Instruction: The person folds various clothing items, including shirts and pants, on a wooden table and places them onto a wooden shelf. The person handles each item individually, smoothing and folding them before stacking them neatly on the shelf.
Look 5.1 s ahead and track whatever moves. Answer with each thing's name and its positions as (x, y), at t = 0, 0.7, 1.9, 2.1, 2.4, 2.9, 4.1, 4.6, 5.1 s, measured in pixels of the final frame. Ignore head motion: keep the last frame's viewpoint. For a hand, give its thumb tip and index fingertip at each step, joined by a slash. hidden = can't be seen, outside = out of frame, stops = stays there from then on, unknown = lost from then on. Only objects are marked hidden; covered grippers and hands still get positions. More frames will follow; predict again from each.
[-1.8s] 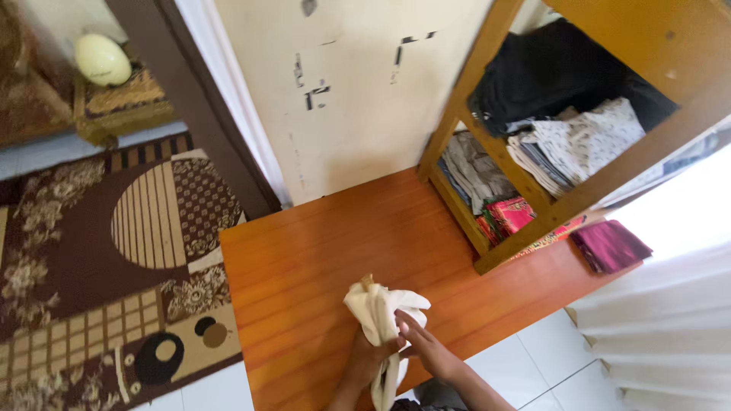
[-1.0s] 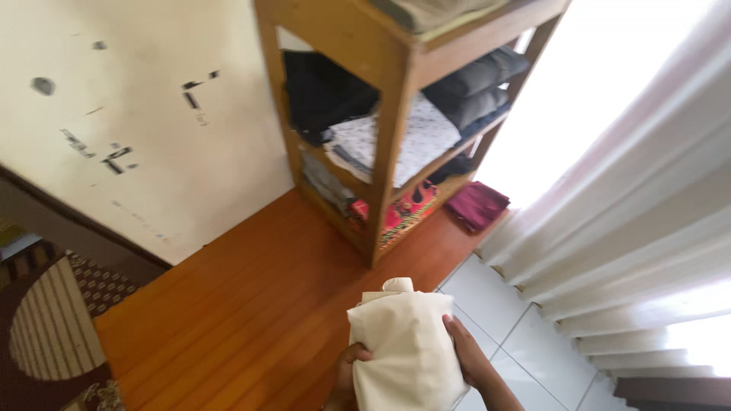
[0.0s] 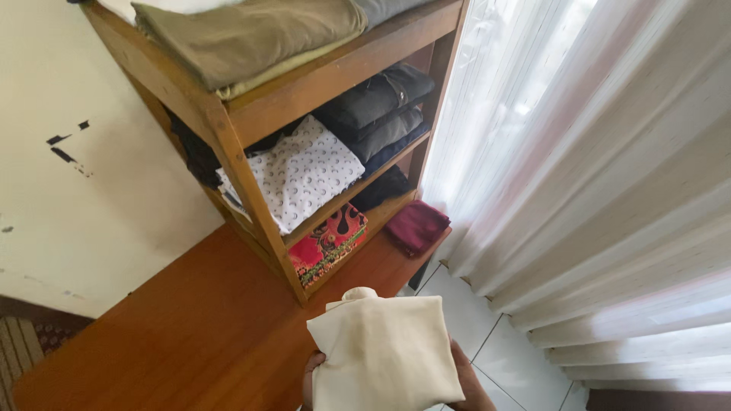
cream folded garment: (383, 351) (370, 286) (312, 177) (306, 176) (302, 175) (301, 185) (294, 178) stops
maroon folded cloth: (417, 227) (417, 227) (417, 227) (417, 227) (417, 227) (417, 227) (410, 242) (395, 257) (373, 291)
left hand: (335, 350)/(362, 339) (330, 296)/(320, 282) (275, 184)/(255, 176) (275, 184)/(257, 179) (283, 177)/(267, 160) (281, 174)/(247, 166) (377, 313)/(367, 301) (385, 317)/(369, 311) (383, 310)/(363, 311)
right hand: (448, 339)/(426, 334) (417, 256)/(420, 236) (318, 146)/(318, 122) (312, 150)/(311, 125) (305, 162)/(300, 130) (296, 174)/(290, 156) (420, 229)/(431, 227) (407, 246)/(416, 247) (382, 278)/(382, 264)

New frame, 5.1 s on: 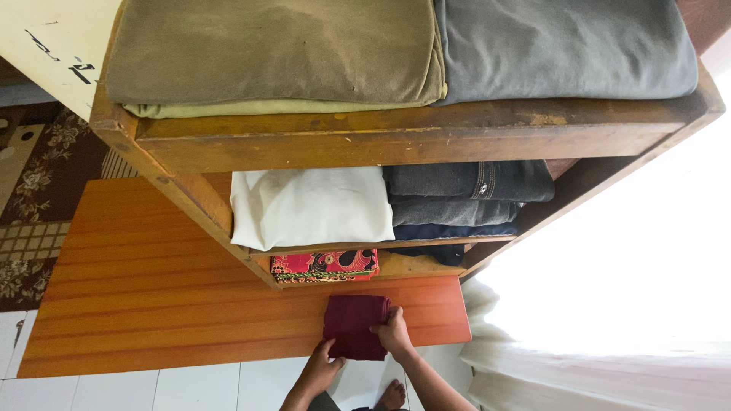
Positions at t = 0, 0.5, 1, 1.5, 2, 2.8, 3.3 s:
maroon folded cloth: (355, 326) (530, 310) (365, 333) (462, 299) (397, 301) (234, 310) (241, 315)
left hand: (346, 355)/(334, 337) (342, 361)/(336, 350) (339, 330)/(345, 329) (303, 340)/(304, 331) (227, 351)/(234, 344) (205, 336)/(194, 307) (248, 355)/(252, 302)
right hand: (371, 323)/(384, 308) (535, 311)/(556, 313) (369, 362)/(358, 346) (462, 326)/(452, 295) (381, 322)/(384, 296) (224, 353)/(212, 322) (277, 332)/(274, 327)

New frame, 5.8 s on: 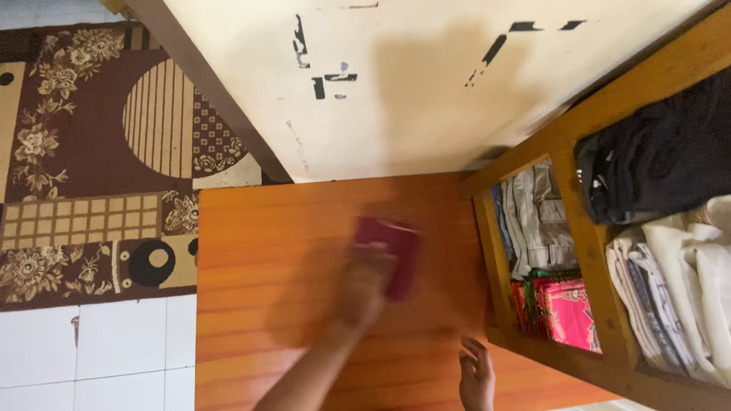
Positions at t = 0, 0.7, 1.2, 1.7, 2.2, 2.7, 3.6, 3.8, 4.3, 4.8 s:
maroon folded cloth: (385, 257) (152, 277) (331, 226) (372, 217) (164, 299) (358, 318) (444, 326) stops
left hand: (372, 280)/(387, 259) (175, 284)/(166, 274) (332, 249)/(336, 228) (361, 233)/(371, 212) (164, 304)/(154, 295) (360, 362)/(364, 326) outside/(347, 410) outside outside outside
right hand: (464, 352)/(465, 340) (451, 337)/(446, 326) (449, 322)/(444, 314) (436, 239)/(439, 225) (361, 257)/(345, 248) (376, 320)/(380, 300) (447, 409)/(441, 392) outside/(458, 398) outside outside

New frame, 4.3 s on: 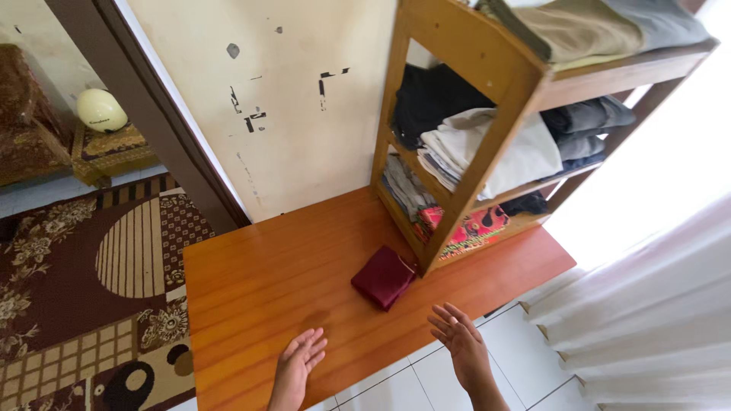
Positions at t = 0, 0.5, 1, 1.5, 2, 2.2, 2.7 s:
left hand: (307, 338)/(314, 329) (285, 405)/(306, 379) outside/(271, 365) outside/(283, 356) outside/(288, 356) outside/(309, 347) unknown
right hand: (455, 319)/(445, 304) (517, 355)/(492, 332) (527, 369)/(491, 334) (560, 409)/(506, 351) (581, 397)/(521, 338) (586, 380)/(527, 327) (604, 375)/(548, 321)

